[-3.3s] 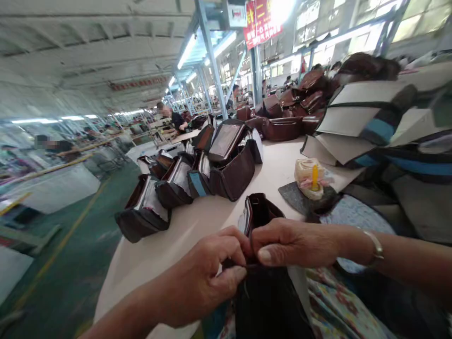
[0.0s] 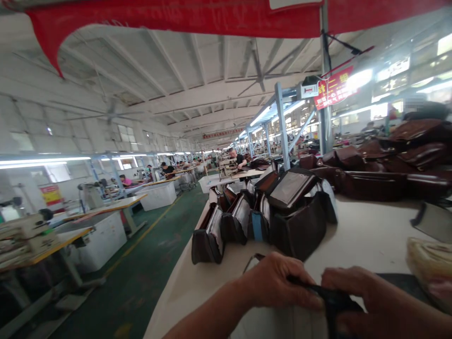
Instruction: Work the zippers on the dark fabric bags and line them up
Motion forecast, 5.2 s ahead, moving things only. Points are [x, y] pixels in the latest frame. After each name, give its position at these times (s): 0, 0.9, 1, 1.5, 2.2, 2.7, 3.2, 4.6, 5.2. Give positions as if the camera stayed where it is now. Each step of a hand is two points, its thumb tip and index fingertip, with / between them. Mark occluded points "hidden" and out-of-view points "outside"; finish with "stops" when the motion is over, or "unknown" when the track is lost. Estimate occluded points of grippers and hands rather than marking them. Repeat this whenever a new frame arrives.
dark bag with blue stripe and grey panel: [304, 311] outside outside outside outside outside outside outside outside
left hand: [327, 327]/[318, 304] [362, 334]/[356, 334] [360, 333]/[356, 334] [356, 333]/outside [354, 301]/[346, 334] outside [372, 325]/outside outside outside

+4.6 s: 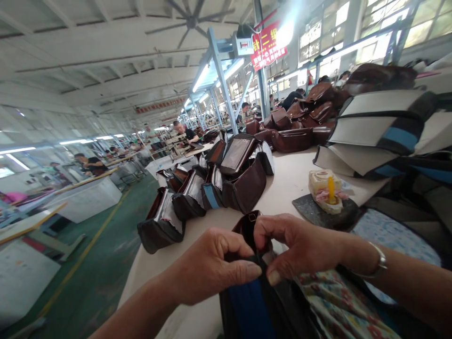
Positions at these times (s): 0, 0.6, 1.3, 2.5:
dark bag with blue stripe and grey panel: [260, 292] [267, 285] [268, 284] [266, 291]
left hand: [264, 271]/[252, 279] [271, 272]/[261, 278] [259, 262]/[254, 275] [268, 259]/[246, 280]
right hand: [272, 291]/[266, 253] [277, 273]/[273, 259] [274, 254]/[274, 258] [285, 274]/[278, 283]

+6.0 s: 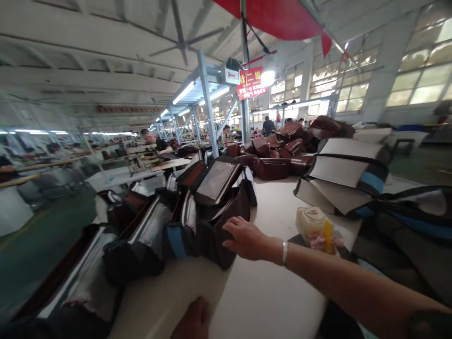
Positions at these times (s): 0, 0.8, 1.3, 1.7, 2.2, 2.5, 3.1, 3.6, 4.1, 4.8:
dark brown bag with black sides: [225, 229] [221, 261] [246, 334] outside outside outside outside outside outside outside
left hand: [203, 311]/[208, 301] [192, 310]/[198, 303] unknown
right hand: [226, 245]/[224, 231] [233, 267]/[234, 267] outside unknown

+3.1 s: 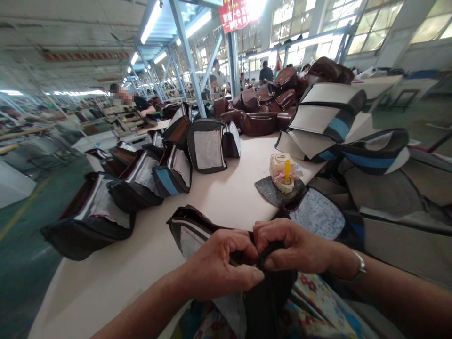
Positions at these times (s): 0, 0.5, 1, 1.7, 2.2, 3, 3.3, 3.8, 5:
dark brown bag with black sides: [234, 268] [238, 269] [241, 265] [238, 270] [245, 269] [241, 290] [245, 290] [253, 286] [253, 287]
left hand: [259, 279]/[254, 275] [254, 269]/[253, 270] [258, 261]/[256, 268] [261, 255]/[259, 276] [262, 279]/[264, 292] [221, 311]/[244, 287] [252, 304]/[244, 306] [240, 287]/[244, 293] [245, 280]/[240, 294]
right hand: [264, 272]/[266, 267] [271, 268]/[270, 263] [270, 262]/[273, 258] [278, 269]/[268, 274] [298, 277]/[271, 263] outside/[263, 284] outside/[264, 289] [261, 307]/[259, 280] [274, 272]/[261, 273]

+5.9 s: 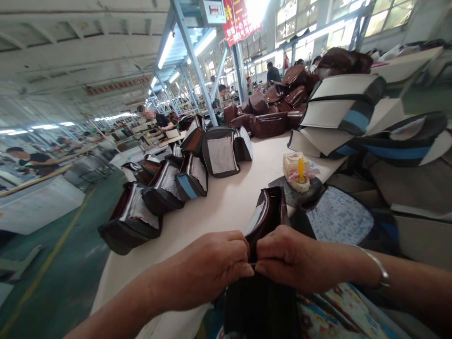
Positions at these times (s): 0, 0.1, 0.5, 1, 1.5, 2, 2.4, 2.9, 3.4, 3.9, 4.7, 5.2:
dark brown bag with black sides: [263, 268] [262, 268] [267, 251] [225, 226] [211, 233] [232, 258] [235, 268] [242, 274] stops
left hand: [254, 267]/[241, 278] [252, 269]/[242, 280] [252, 265]/[250, 279] [209, 185]/[221, 182] [241, 229]/[241, 229] [239, 262]/[223, 257] [258, 277]/[249, 270] [252, 274]/[252, 277] [267, 278]/[250, 275] [257, 273]/[255, 276] [255, 271]/[250, 272] [259, 271]/[252, 272]
right hand: [260, 275]/[281, 276] [261, 273]/[281, 275] [265, 265]/[275, 267] [269, 240]/[277, 237] [258, 240]/[246, 222] [267, 270]/[252, 246] [265, 270]/[264, 260] [272, 284]/[266, 262] [271, 275]/[267, 265] [275, 281]/[267, 263] [275, 272]/[267, 263] [272, 272]/[268, 264]

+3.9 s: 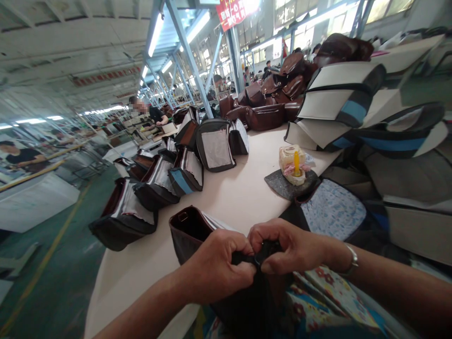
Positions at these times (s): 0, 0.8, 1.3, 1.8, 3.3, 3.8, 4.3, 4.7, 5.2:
dark brown bag with black sides: [233, 273] [232, 272] [233, 271] [234, 272] [229, 278] [232, 274] [226, 284] [229, 281] [228, 279]
left hand: [247, 270]/[245, 273] [246, 268]/[241, 270] [250, 267]/[242, 269] [260, 267]/[246, 272] [258, 263]/[236, 280] [255, 279]/[249, 290] [236, 258]/[223, 283] [238, 264]/[223, 272] [256, 273]/[237, 279]
right hand: [265, 278]/[259, 260] [266, 268]/[259, 259] [263, 269]/[259, 260] [264, 272]/[259, 261] [270, 282]/[261, 278] [256, 273]/[264, 283] [257, 275]/[266, 287] [260, 268]/[272, 279] [261, 270]/[273, 279]

